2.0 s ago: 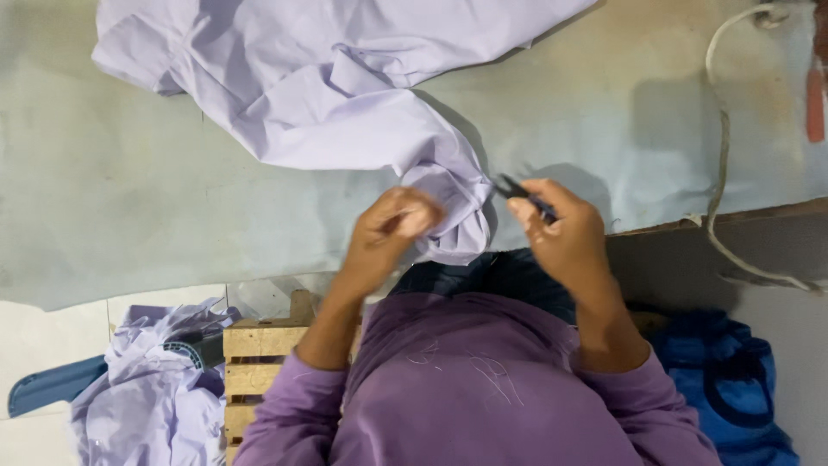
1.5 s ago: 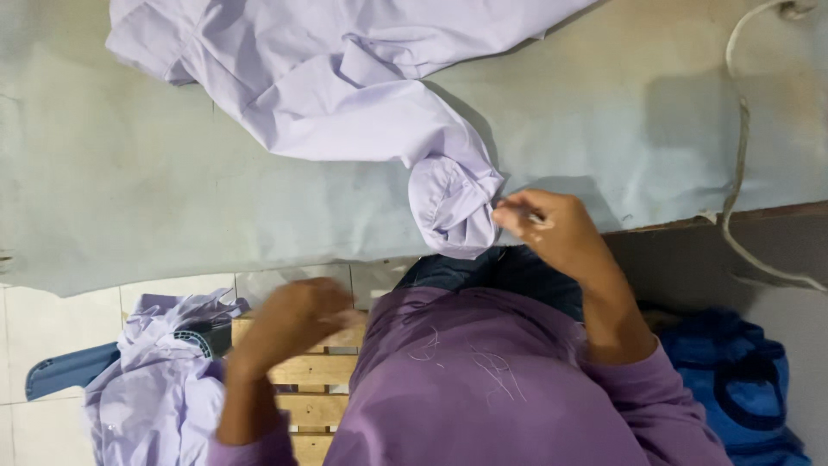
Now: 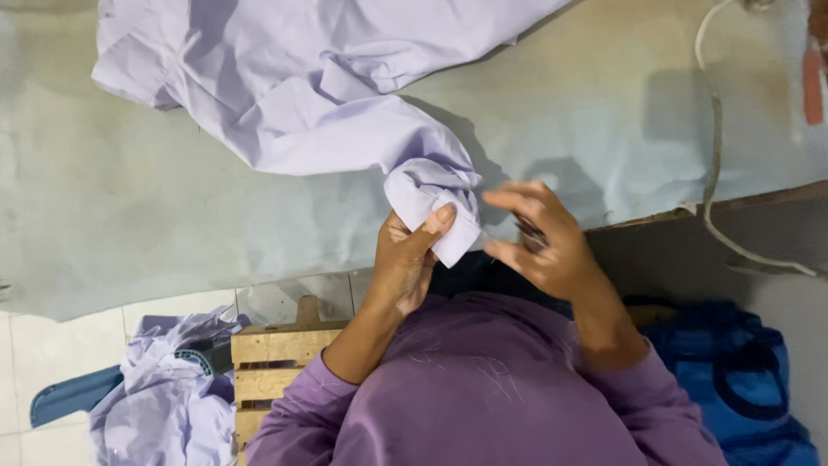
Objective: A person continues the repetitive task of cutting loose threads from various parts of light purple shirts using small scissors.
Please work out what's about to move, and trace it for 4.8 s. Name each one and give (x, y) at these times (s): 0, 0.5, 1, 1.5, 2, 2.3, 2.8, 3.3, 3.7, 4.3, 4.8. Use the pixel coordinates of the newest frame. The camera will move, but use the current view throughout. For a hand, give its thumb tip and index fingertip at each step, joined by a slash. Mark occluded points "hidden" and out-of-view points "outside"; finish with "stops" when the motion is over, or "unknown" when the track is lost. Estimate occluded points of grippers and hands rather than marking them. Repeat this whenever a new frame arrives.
light purple shirt: (330, 75) (327, 74) (329, 76) (328, 76) (331, 77) (331, 78) (331, 76) (329, 78) (332, 88) (347, 128) (343, 123)
small black thread scissors: (530, 233) (488, 219) (514, 213) (515, 228) (515, 223) (515, 224) (519, 228) (537, 220) (510, 233) (528, 257) (537, 287)
left hand: (449, 209)/(442, 201) (448, 227)/(443, 214) (475, 216)/(467, 208) (473, 207)/(472, 204) (485, 220)/(486, 205) (484, 222)/(482, 204) (486, 228)/(486, 208) (488, 230)/(488, 211) (459, 214)/(470, 206) (484, 244)/(498, 233) (485, 237)/(498, 227)
right hand: (487, 240)/(487, 202) (454, 214)/(451, 196) (493, 195)/(506, 205) (495, 228)/(503, 232) (497, 220)/(507, 232) (502, 223)/(510, 238) (502, 227)/(507, 239) (504, 223)/(516, 197) (490, 219)/(502, 223) (500, 242)/(506, 236) (505, 290)/(508, 273)

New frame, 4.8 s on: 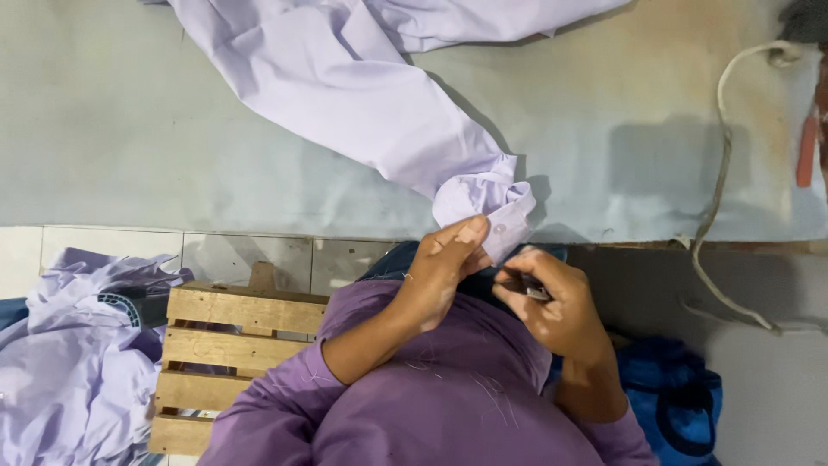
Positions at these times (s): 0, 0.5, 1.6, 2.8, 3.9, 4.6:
light purple shirt: (360, 62) (362, 63) (355, 54) (356, 41) stops
small black thread scissors: (530, 287) (529, 250) (547, 251) (533, 241) (527, 270) (556, 255)
left hand: (484, 226)/(497, 218) (486, 234)/(495, 225) (484, 234)/(502, 228) (457, 197)/(476, 189) (475, 181)/(489, 197) (463, 191)/(482, 191)
right hand: (496, 284)/(503, 268) (507, 248)/(522, 241) (528, 248)/(528, 249) (513, 238)/(527, 229) (489, 250)/(495, 254) (504, 231)/(510, 224)

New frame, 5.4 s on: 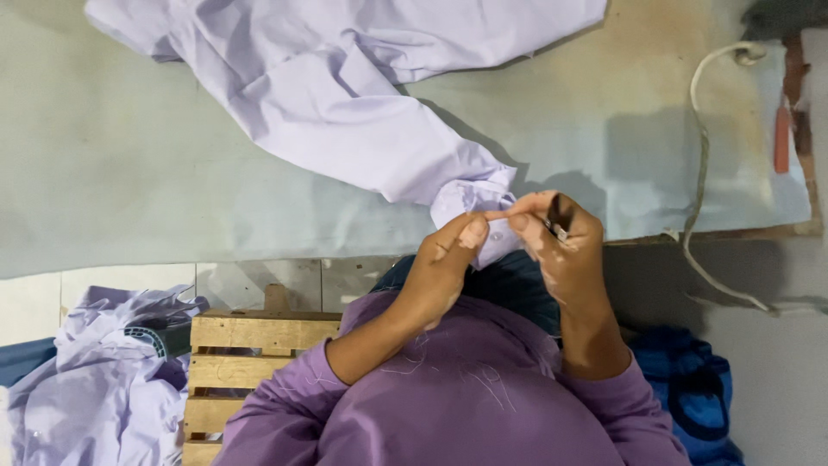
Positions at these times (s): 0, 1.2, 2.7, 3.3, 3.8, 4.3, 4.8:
light purple shirt: (354, 73) (358, 62) (357, 64) (358, 63) (357, 67) (357, 63) (353, 52)
small black thread scissors: (555, 219) (542, 237) (548, 247) (541, 245) (593, 208) (520, 235) (582, 243)
left hand: (489, 219)/(509, 206) (509, 236)/(506, 218) (508, 239)/(510, 243) (503, 239)/(510, 240) (486, 225)/(485, 221) (458, 178)/(452, 174) (450, 168)/(446, 168)
right hand: (510, 213)/(511, 206) (520, 233)/(519, 233) (531, 245)/(530, 250) (525, 241)/(524, 249) (544, 212)/(541, 227) (479, 225)/(484, 206) (513, 211)/(516, 218)

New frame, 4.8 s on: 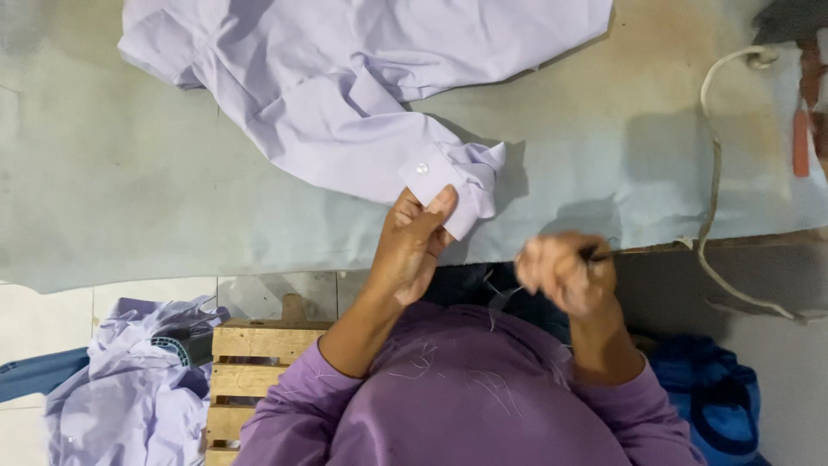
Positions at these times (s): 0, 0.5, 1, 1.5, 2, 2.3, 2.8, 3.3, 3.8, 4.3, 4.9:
light purple shirt: (362, 80) (358, 66) (356, 63) (367, 67) (368, 68) (366, 73) (378, 72) (384, 74) stops
small black thread scissors: (590, 256) (489, 116) (480, 106) (519, 168) (492, 176) (511, 145) (552, 229) (534, 266) (536, 230) (536, 234) (536, 240)
left hand: (456, 186)/(453, 186) (382, 185)/(377, 184) (391, 169)/(402, 160) (404, 167)/(424, 157) (399, 190)/(378, 157) (415, 189)/(417, 176) (491, 192)/(485, 229) (476, 202)/(478, 228) (497, 195)/(501, 217) (497, 188)/(499, 220) (496, 194)/(498, 212)
right hand: (520, 225)/(523, 232) (479, 122)/(463, 106) (459, 110)/(452, 76) (470, 188)/(490, 149) (461, 188)/(468, 186) (488, 151)/(488, 154) (510, 214)/(512, 210) (515, 249)/(512, 257) (521, 229)/(531, 233) (523, 232)/(527, 241) (523, 240)/(526, 247)

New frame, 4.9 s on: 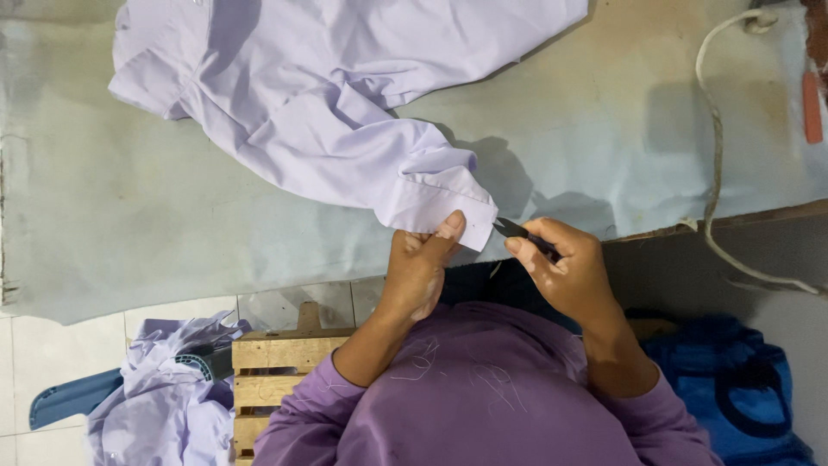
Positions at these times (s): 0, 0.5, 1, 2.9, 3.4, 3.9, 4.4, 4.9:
light purple shirt: (343, 91) (339, 88) (330, 96) (368, 111) (374, 105) (349, 113) (336, 116) (342, 121)
small black thread scissors: (523, 236) (529, 222) (561, 213) hidden (446, 215) (538, 149) (563, 132) (572, 133)
left hand: (472, 196)/(476, 213) (462, 236)/(462, 238) (493, 264)/(496, 251) (333, 331)/(321, 349) (293, 167)/(272, 148) (224, 196)/(200, 188) (379, 180)/(372, 146) (368, 228)/(375, 224)
right hand: (510, 237)/(514, 243) (513, 225)/(513, 229) (533, 217)/(548, 189) unknown

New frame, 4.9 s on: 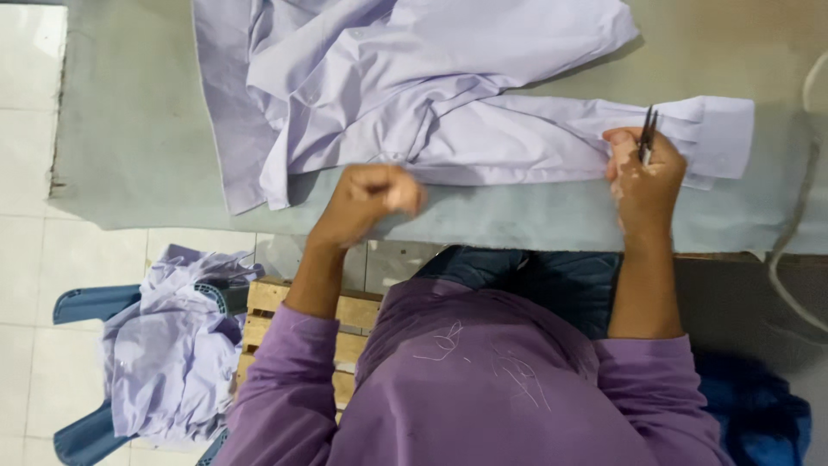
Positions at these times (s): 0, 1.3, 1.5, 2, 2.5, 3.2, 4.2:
light purple shirt: (401, 80) (402, 51) (400, 52) (403, 54) (410, 52) (414, 76) (406, 72)
small black thread scissors: (647, 135) (752, 159) (761, 162) (760, 160) (492, 128) (482, 147) (482, 207)
left hand: (416, 194)/(422, 191) (424, 188)/(417, 140) (414, 162)/(404, 143) (407, 97)/(397, 98) (416, 131)/(415, 126) (417, 141)/(420, 127) (417, 141)/(430, 135)
right hand: (613, 132)/(606, 135) (724, 155)/(735, 161) (722, 163)/(728, 180) (719, 164)/(727, 165) (467, 132)/(462, 125) (455, 151)/(455, 151) (459, 212)/(451, 201)

